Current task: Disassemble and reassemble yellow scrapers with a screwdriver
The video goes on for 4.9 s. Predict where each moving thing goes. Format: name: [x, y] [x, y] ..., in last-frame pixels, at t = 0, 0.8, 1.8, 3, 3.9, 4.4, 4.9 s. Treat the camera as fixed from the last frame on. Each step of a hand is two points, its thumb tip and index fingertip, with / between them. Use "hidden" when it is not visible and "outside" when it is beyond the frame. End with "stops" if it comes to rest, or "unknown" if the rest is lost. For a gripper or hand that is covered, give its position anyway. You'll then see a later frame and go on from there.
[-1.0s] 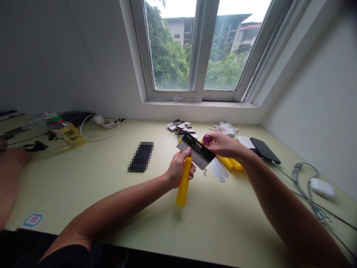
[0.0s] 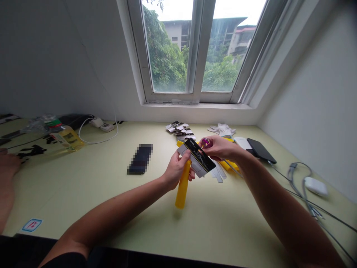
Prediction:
purple-handled screwdriver: [208, 144] [219, 153] [226, 157] [229, 144] [251, 132] [240, 142] [223, 154]
yellow scraper: [185, 174] [192, 173] [205, 171] [205, 152] [221, 131] [210, 146] [197, 169]
black and white cardboard sleeve: [197, 157] [201, 159] [205, 158] [203, 166] [164, 124] [165, 130] [165, 130]
left hand: [191, 149]/[190, 153] [190, 148]/[193, 153] [195, 167]/[199, 166] [196, 181]/[201, 181] [162, 130]/[156, 122] [163, 126]/[162, 123] [194, 155]/[210, 167]
right hand: [197, 154]/[200, 151] [201, 153]/[203, 152] [204, 145]/[208, 144] [208, 130]/[216, 130] [238, 110]/[247, 113] [222, 121]/[231, 124] [202, 134]/[209, 137]

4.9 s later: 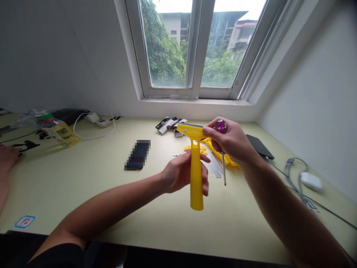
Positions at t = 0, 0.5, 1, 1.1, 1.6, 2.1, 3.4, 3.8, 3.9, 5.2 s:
purple-handled screwdriver: [223, 149] [251, 140] [255, 140] [249, 143] [243, 145] [233, 146] [205, 142] [214, 144] [214, 143] [212, 146]
yellow scraper: [196, 164] [178, 179] [179, 186] [179, 186] [182, 189] [182, 190] [181, 182] stops
left hand: [192, 149]/[209, 162] [189, 171]/[187, 165] [189, 174]/[192, 164] [189, 174]/[193, 165] [188, 173]/[196, 167] [190, 175]/[197, 169] [185, 188]/[191, 184] stops
right hand: [201, 128]/[208, 131] [233, 115]/[239, 118] [293, 98]/[295, 115] [277, 104]/[285, 121] [278, 107]/[282, 128] [256, 114]/[262, 131] [205, 128]/[205, 124] [221, 123]/[220, 126] [224, 122]/[222, 126] [222, 127]/[222, 129]

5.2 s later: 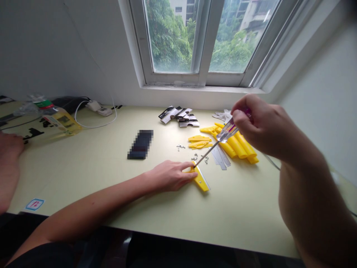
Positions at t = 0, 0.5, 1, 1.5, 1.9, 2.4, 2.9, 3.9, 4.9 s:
purple-handled screwdriver: [223, 136] [222, 139] [215, 135] [216, 138] [216, 137] [213, 135] [214, 134] [216, 133] [218, 146]
left hand: [191, 181]/[196, 176] [191, 180]/[196, 175] [190, 180]/[196, 175] [190, 180]/[196, 177] [189, 180]/[195, 177] [187, 179]/[190, 173] [204, 165]/[201, 166] [202, 167]/[204, 167] [188, 182]/[198, 180]
right hand: [237, 115]/[236, 117] [227, 114]/[240, 122] [217, 118]/[220, 120] [226, 135]/[212, 125] [222, 130]/[216, 129] [219, 123]/[208, 112] [209, 118]/[216, 110] [218, 123]/[213, 109] [220, 135]/[221, 124]

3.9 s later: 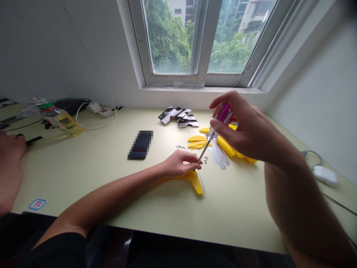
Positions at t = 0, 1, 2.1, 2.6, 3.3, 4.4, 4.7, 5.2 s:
purple-handled screwdriver: [213, 133] [215, 146] [218, 149] [224, 171] [214, 161] [217, 155] [219, 151] [231, 155]
left hand: [201, 166]/[203, 167] [187, 182]/[197, 179] [187, 181]/[197, 179] [187, 182]/[196, 181] [202, 185]/[215, 186] [204, 184]/[206, 186] [206, 184]/[203, 184] [187, 184]/[189, 174]
right hand: [214, 123]/[210, 109] [216, 135]/[217, 124] [214, 137]/[223, 128] [234, 163]/[227, 152] [228, 162]/[210, 154] [228, 145]/[213, 130] [213, 143]/[208, 118] [239, 157]/[222, 124]

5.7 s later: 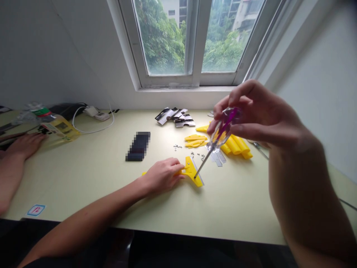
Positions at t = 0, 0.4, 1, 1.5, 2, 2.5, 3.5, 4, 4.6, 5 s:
purple-handled screwdriver: [215, 144] [202, 139] [215, 144] [211, 144] [210, 141] [204, 137] [203, 141] stops
yellow scraper: [180, 171] [178, 169] [177, 169] [176, 169] stops
left hand: [184, 177]/[184, 171] [182, 173]/[182, 168] [180, 173]/[182, 169] [180, 173]/[182, 168] [180, 173]/[180, 168] [180, 171]/[179, 167] [178, 169]/[178, 165] [179, 170]/[179, 166] stops
right hand: [234, 133]/[233, 107] [205, 110]/[203, 98] [226, 98]/[238, 114] [216, 102]/[228, 118] [221, 92]/[227, 112] [196, 125]/[211, 97] [218, 123]/[207, 118] [211, 133]/[210, 107] [210, 133]/[200, 118] [213, 122]/[201, 110]

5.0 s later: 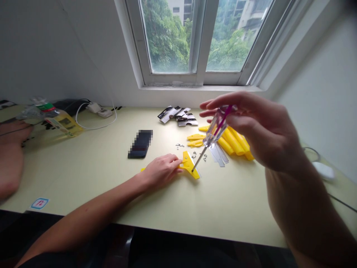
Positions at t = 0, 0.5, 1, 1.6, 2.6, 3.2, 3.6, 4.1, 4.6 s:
purple-handled screwdriver: [210, 139] [207, 139] [212, 136] [222, 124] [221, 119] [233, 114] [236, 112] [218, 121] [205, 126]
yellow scraper: [178, 165] [177, 166] [177, 166] [175, 166] [168, 170] [168, 170] [168, 170] [168, 168] [173, 168]
left hand: [182, 171]/[182, 166] [181, 170]/[181, 166] [181, 171]/[181, 166] [178, 170]/[179, 165] [191, 157]/[192, 152] [200, 157]/[201, 158] [197, 153]/[199, 153] [175, 174]/[180, 162] [179, 175]/[182, 166]
right hand: [221, 121]/[209, 109] [212, 133]/[208, 112] [224, 127]/[219, 107] [235, 109]/[240, 87] [225, 104]/[227, 92] [241, 97]/[246, 84] [241, 98]/[246, 85] [224, 107]/[227, 95] [211, 114]/[211, 100]

